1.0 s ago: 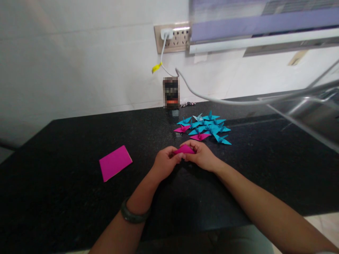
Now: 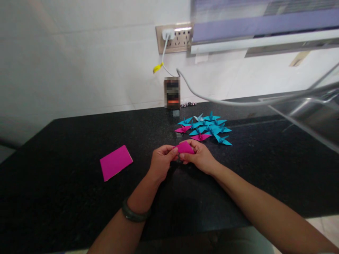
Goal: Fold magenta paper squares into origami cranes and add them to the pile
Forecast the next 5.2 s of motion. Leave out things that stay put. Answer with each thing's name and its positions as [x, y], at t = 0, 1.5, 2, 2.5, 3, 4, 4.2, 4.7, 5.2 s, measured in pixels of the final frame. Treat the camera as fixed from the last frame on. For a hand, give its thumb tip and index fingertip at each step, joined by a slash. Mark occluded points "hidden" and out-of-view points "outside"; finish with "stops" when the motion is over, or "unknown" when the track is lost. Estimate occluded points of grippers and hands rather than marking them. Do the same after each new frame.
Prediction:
partly folded magenta origami paper: [185, 148] [181, 154] [180, 156] [180, 156] [179, 155] [179, 158] [181, 155] [180, 156] [179, 152]
right hand: [179, 156]/[181, 146] [187, 154]/[178, 155] [186, 157]/[176, 158] [184, 150]/[184, 151] [181, 154]/[185, 158] [180, 157]/[183, 160] [181, 154]/[185, 158] [181, 154]/[181, 158] [179, 157]/[179, 154]

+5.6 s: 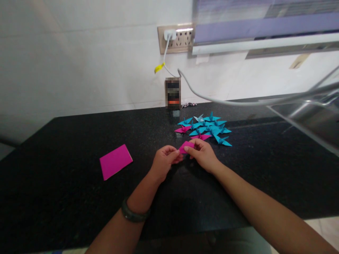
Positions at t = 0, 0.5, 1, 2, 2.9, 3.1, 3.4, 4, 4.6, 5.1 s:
partly folded magenta origami paper: [186, 147] [182, 149] [182, 152] [183, 159] [182, 159] [182, 159] [183, 155] [184, 153] [182, 150] [179, 151]
left hand: [181, 151]/[179, 153] [183, 150]/[181, 152] [182, 151]/[178, 149] [184, 152]/[183, 155] [181, 152]/[182, 158] [181, 151]/[182, 157] [183, 151]/[182, 156] [186, 154]/[186, 154] [178, 146]/[178, 147] [179, 147]/[176, 141]
right hand: [184, 147]/[187, 148] [183, 149]/[181, 149] [182, 154]/[181, 147] [187, 154]/[182, 157] [183, 154]/[185, 156] [183, 153]/[185, 157] [184, 149]/[187, 153] [185, 147]/[188, 153] [187, 148]/[184, 142] [181, 155]/[182, 148]

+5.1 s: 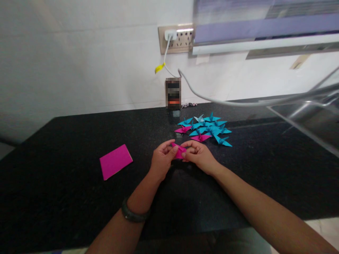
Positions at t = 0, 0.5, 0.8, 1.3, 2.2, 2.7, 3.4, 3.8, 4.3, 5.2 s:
left hand: [180, 148]/[176, 141] [181, 152]/[175, 137] [185, 154]/[183, 147] [181, 150]/[182, 146] [182, 150]/[183, 148] [182, 151]/[183, 149] [184, 151]/[185, 150] [187, 156]/[188, 149] [186, 155]/[187, 149] [181, 149]/[184, 151]
right hand: [181, 155]/[182, 148] [182, 150]/[183, 147] [183, 147]/[184, 147] [185, 147]/[185, 146] [186, 146]/[184, 147] [189, 146]/[185, 147] [186, 147]/[188, 150] [187, 145]/[188, 148] [186, 147]/[187, 151] [182, 158]/[179, 159]

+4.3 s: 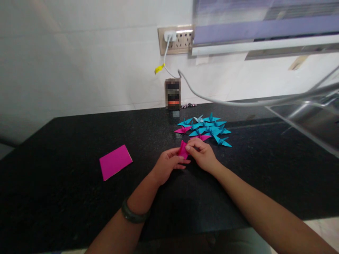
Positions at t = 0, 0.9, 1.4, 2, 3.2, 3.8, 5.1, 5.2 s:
partly folded magenta origami paper: [183, 150] [180, 155] [178, 155] [181, 159] [182, 155] [186, 153] [181, 153] [181, 153]
left hand: [186, 156]/[187, 150] [181, 149]/[185, 151] [181, 150]/[182, 155] [184, 155]/[184, 153] [181, 156]/[184, 151] [183, 149]/[185, 153] [181, 150]/[179, 153] [181, 150]/[179, 153]
right hand: [186, 147]/[187, 152] [182, 159]/[179, 159] [180, 163]/[176, 163] [181, 154]/[182, 150] [185, 149]/[183, 152] [185, 149]/[184, 149] [180, 153]/[176, 153] [180, 155]/[176, 153]

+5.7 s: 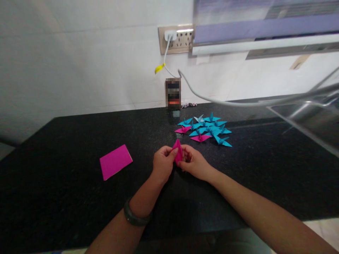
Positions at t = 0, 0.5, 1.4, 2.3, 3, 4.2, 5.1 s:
partly folded magenta origami paper: [178, 152] [179, 153] [180, 152] [182, 154] [187, 162] [174, 150] [184, 151]
left hand: [178, 149]/[176, 153] [180, 149]/[179, 153] [180, 149]/[182, 151] [184, 154]/[184, 155] [189, 164]/[188, 167] [178, 150]/[176, 149] [184, 153]/[183, 154]
right hand: [177, 164]/[174, 151] [180, 152]/[177, 152] [183, 150]/[178, 148] [184, 152]/[181, 155] [184, 148]/[187, 156] [180, 157]/[182, 157] [188, 148]/[185, 147]

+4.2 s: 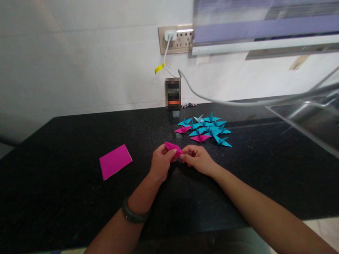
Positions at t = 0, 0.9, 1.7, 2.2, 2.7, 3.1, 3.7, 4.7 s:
partly folded magenta origami paper: [174, 150] [183, 151] [181, 150] [186, 152] [187, 152] [185, 152] [182, 149] [182, 149]
left hand: [178, 149]/[176, 148] [183, 152]/[182, 153] [181, 150]/[181, 152] [187, 155]/[186, 156] [187, 155]/[186, 155] [187, 154]/[185, 154] [174, 142]/[181, 152] [187, 154]/[188, 153]
right hand: [179, 156]/[181, 157] [187, 148]/[184, 147] [186, 144]/[184, 147] [182, 148]/[182, 150] [196, 136]/[180, 146] [186, 144]/[182, 152] [187, 153]/[179, 150] [189, 145]/[187, 148]

